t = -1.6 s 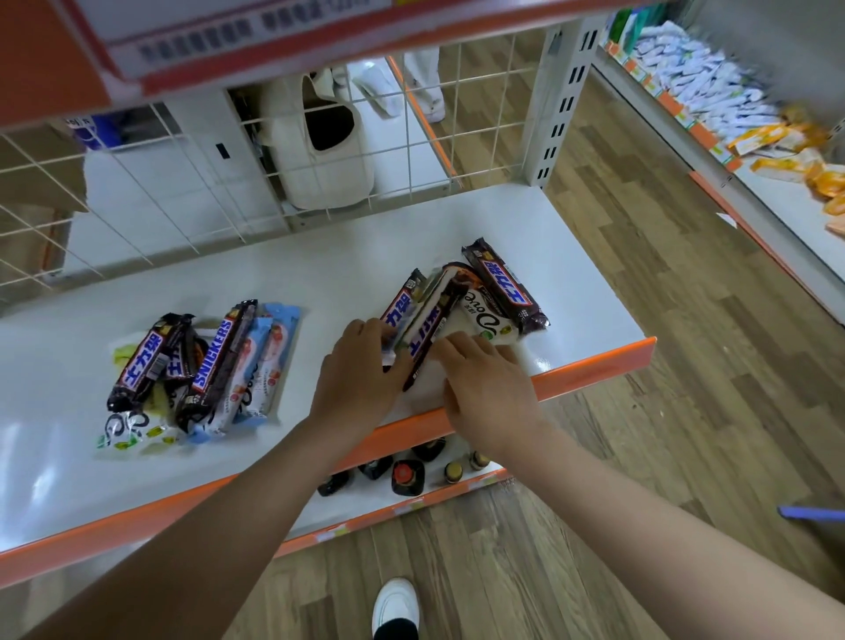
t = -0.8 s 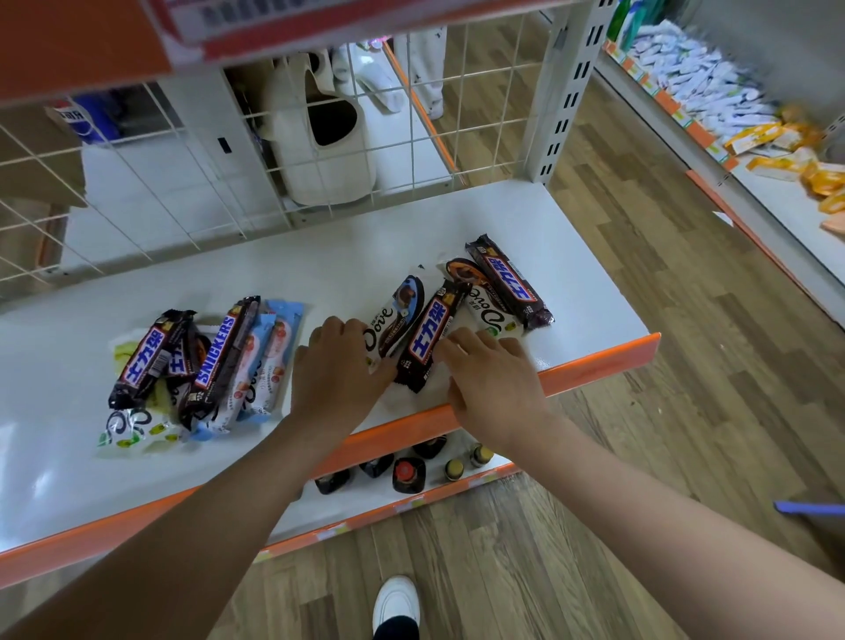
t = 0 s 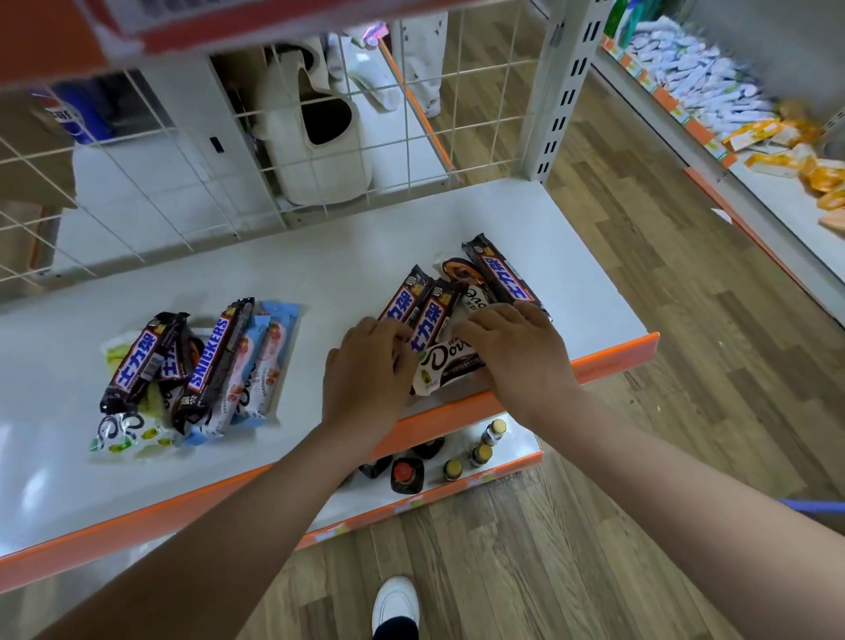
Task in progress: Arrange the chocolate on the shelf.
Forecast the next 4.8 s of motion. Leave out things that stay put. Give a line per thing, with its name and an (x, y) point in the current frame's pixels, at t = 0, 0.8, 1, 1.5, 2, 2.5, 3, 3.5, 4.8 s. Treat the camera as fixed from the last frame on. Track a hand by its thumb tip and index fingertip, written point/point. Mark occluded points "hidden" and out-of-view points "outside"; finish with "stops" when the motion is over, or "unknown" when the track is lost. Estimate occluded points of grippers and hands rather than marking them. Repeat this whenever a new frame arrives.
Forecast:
brown Snickers bar with Chinese logo: (432, 318) (446, 319) (438, 329) (413, 341) (371, 449) outside hidden hidden hidden
white Dove bar with blue swirl: (449, 359) (479, 359) (474, 362) (455, 372) (429, 486) outside hidden hidden hidden
left hand: (414, 337)/(410, 330) (446, 337)/(428, 310) (434, 341)/(414, 314) (414, 349)/(398, 324) (373, 448)/(348, 419) outside unknown
right hand: (471, 367)/(463, 340) (486, 372)/(464, 324) (486, 377)/(467, 329) (474, 376)/(454, 330) (469, 462)/(425, 417) outside unknown

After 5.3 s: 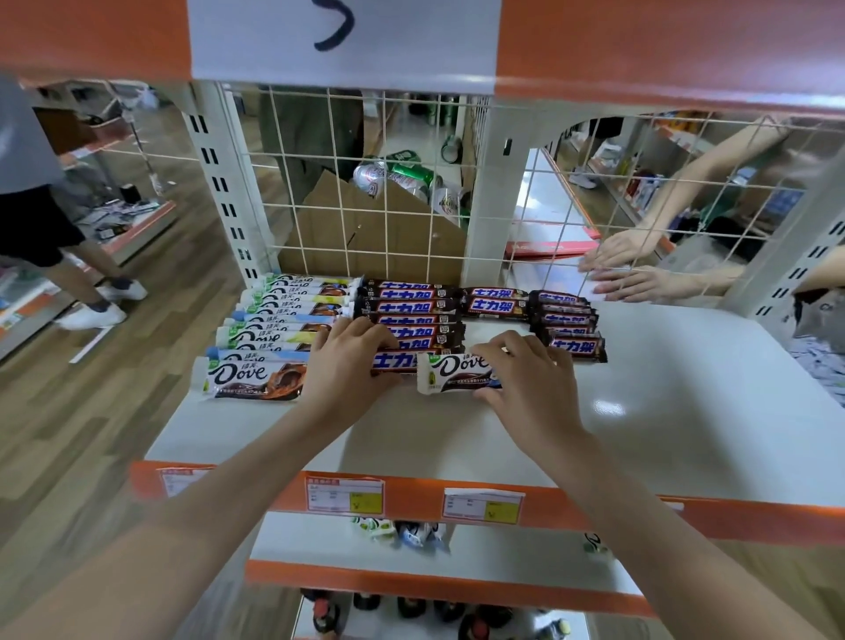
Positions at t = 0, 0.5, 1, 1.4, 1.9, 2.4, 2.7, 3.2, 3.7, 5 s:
white Dove bar with blue swirl: (465, 372) (449, 371) (361, 372) (283, 378) (259, 384) stops
left hand: (409, 373)/(391, 340) (395, 374)/(382, 333) (315, 394)/(305, 342) (242, 420)/(237, 353) (225, 419)/(221, 350) (224, 421)/(219, 355) (235, 418)/(230, 354) (354, 415)/(349, 351) (536, 462)/(527, 393) outside
right hand: (480, 400)/(480, 355) (463, 394)/(461, 352) (365, 389)/(362, 343) (285, 396)/(282, 352) (280, 411)/(269, 372) (262, 414)/(262, 374) (272, 412)/(271, 371) (390, 406)/(402, 365) (560, 454)/(582, 409) outside

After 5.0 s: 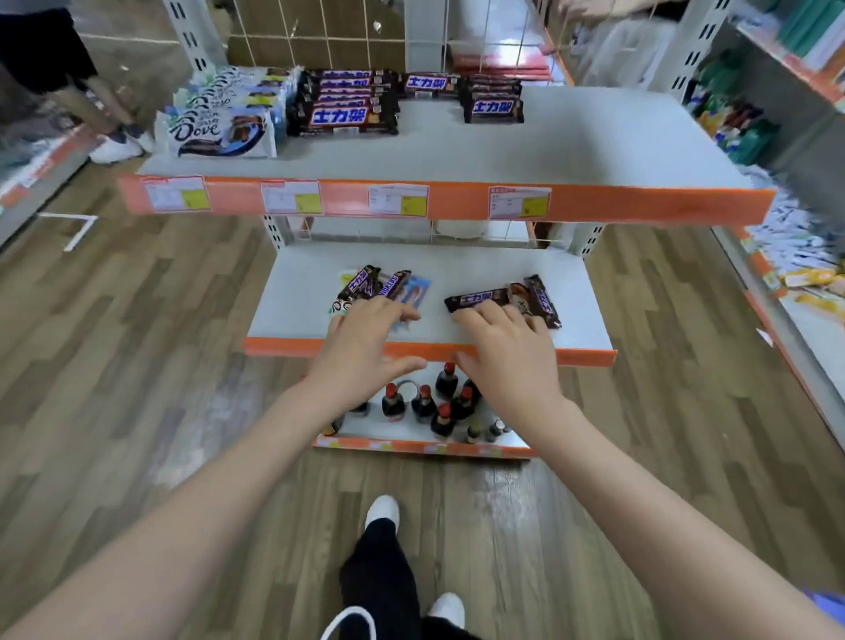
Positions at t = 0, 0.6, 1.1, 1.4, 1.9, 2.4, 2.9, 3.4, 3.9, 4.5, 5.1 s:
light blue and pink Dove bar: (404, 290) (404, 290) (404, 290) (404, 290) (394, 290) (400, 301) (402, 305) (402, 313) (405, 331) (412, 320) (408, 222)
light blue and pink Dove bar: (416, 293) (416, 293) (416, 293) (416, 293) (411, 287) (408, 315) (410, 320) (412, 334) (422, 364) (441, 366) (444, 281)
left hand: (428, 357)/(419, 313) (400, 354)/(394, 327) (385, 339)/(379, 317) (395, 320)/(392, 306) (392, 306)/(386, 297) (395, 309)/(386, 296) (400, 313)/(390, 306) (395, 326)/(390, 314) (399, 344)/(395, 323) (404, 341)/(395, 309) (398, 247)/(388, 214)
right hand: (459, 358)/(466, 323) (439, 373)/(434, 344) (425, 354)/(413, 331) (410, 324)/(405, 305) (407, 318)/(398, 294) (409, 326)/(412, 304) (423, 341)/(424, 318) (424, 353)/(428, 333) (437, 381)/(443, 357) (457, 382)/(465, 347) (468, 295)/(476, 265)

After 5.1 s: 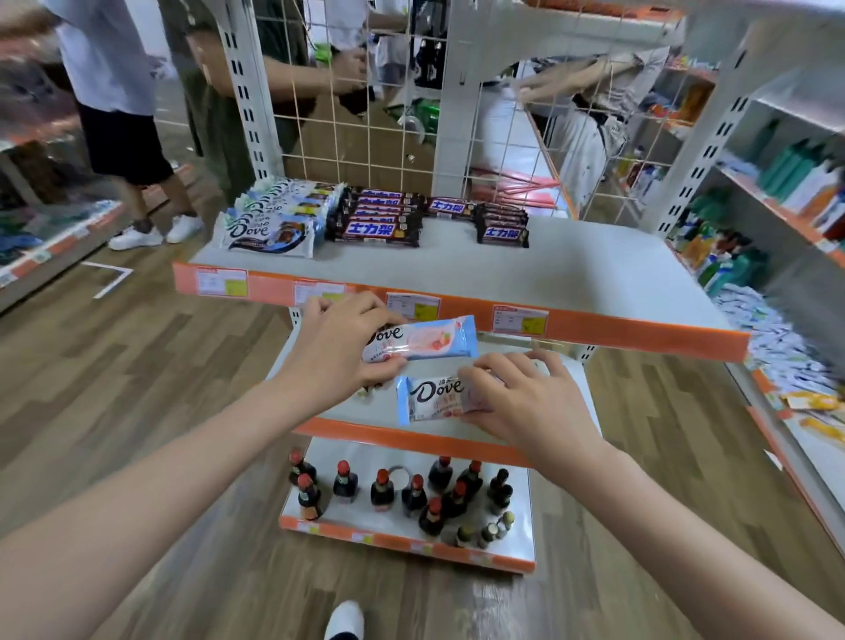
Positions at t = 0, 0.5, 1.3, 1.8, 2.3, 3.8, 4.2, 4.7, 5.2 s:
light blue and pink Dove bar: (420, 339) (406, 253) (363, 186) (275, 191) (225, 199) (198, 190) (198, 190) hidden hidden
light blue and pink Dove bar: (446, 395) (436, 303) (400, 234) (339, 220) (307, 227) (253, 244) (247, 253) (253, 246) (265, 248)
left hand: (408, 359)/(403, 326) (392, 284)/(394, 249) (355, 223)/(362, 192) (292, 232)/(300, 206) (247, 240)/(256, 219) (204, 254)/(208, 214) (208, 255)/(213, 221) (222, 246)/(228, 221) (248, 248)/(252, 218)
right hand: (467, 405)/(476, 379) (450, 314)/(462, 289) (413, 251)/(426, 222) (343, 228)/(365, 216) (312, 240)/(328, 219) (253, 258)/(270, 230) (250, 265)/(259, 236) (259, 256)/(265, 229) (295, 261)/(300, 230)

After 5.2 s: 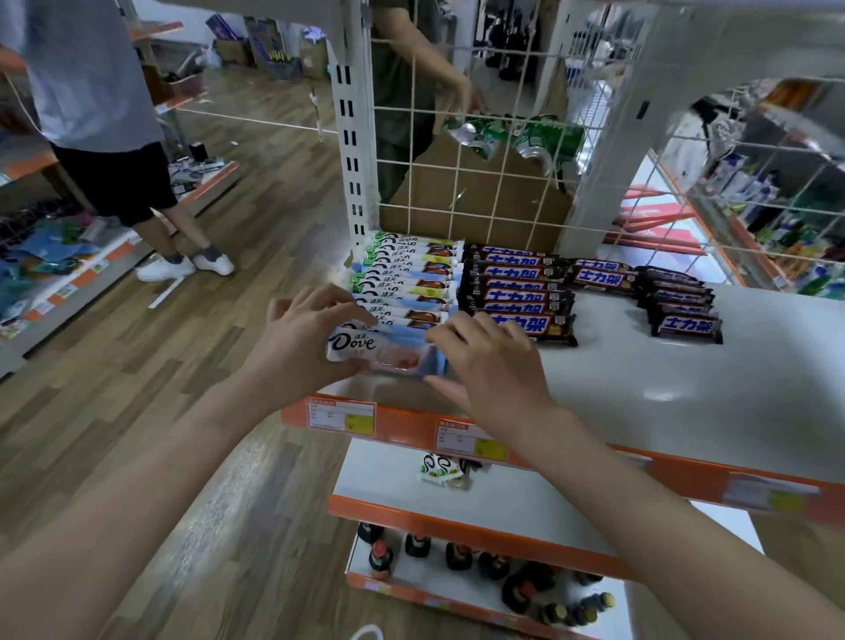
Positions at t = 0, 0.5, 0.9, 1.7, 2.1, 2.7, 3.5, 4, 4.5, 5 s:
white Dove bar with brown swirl: (671, 514) (671, 514) (671, 514) (671, 514) (671, 514) (671, 514) (671, 514) (661, 496) (653, 503) (614, 507)
brown Snickers bar with Chinese logo: (710, 520) (710, 520) (710, 520) (710, 520) (710, 520) (710, 520) (710, 520) (710, 520) (700, 509) (688, 504)
left hand: (371, 364)/(375, 322) (521, 392)/(531, 343) (671, 450)/(687, 402) outside/(737, 594) outside outside/(667, 632) (630, 545)/(626, 519) (602, 499)/(600, 473) (589, 494)/(594, 475) (566, 487)/(583, 476)
right hand: (432, 383)/(440, 343) (597, 420)/(613, 379) (752, 470)/(775, 435) outside/(844, 631) outside outside (667, 574)/(674, 548) (648, 550)/(652, 524) (627, 553)/(629, 532) (590, 540)/(581, 515)

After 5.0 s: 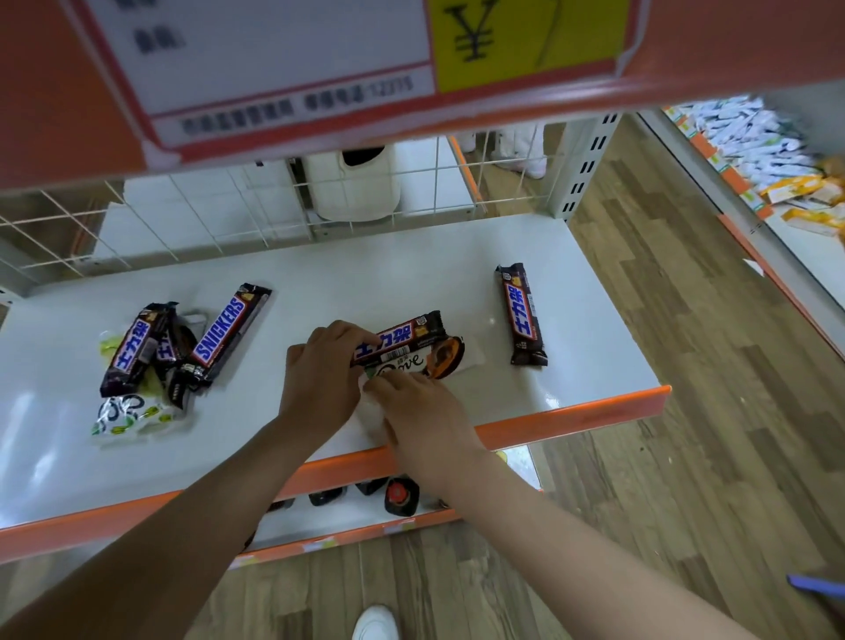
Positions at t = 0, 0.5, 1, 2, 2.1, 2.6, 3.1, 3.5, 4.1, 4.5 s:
brown Snickers bar with Chinese logo: (392, 339) (383, 340) (380, 342) (351, 358) (351, 367) (330, 427) (210, 528) hidden hidden hidden
white Dove bar with brown swirl: (416, 363) (410, 372) (409, 378) (393, 400) (394, 410) (394, 488) (382, 622) outside hidden hidden
left hand: (353, 360)/(375, 335) (364, 352)/(361, 323) (377, 349)/(369, 323) (346, 373)/(338, 352) (347, 380)/(340, 357) (322, 445)/(317, 410) (196, 566)/(190, 481) unknown
right hand: (397, 425)/(378, 393) (415, 382)/(405, 343) (414, 388)/(409, 348) (425, 431)/(424, 387) (423, 445)/(422, 396) (437, 523)/(436, 462) outside/(450, 552) outside unknown

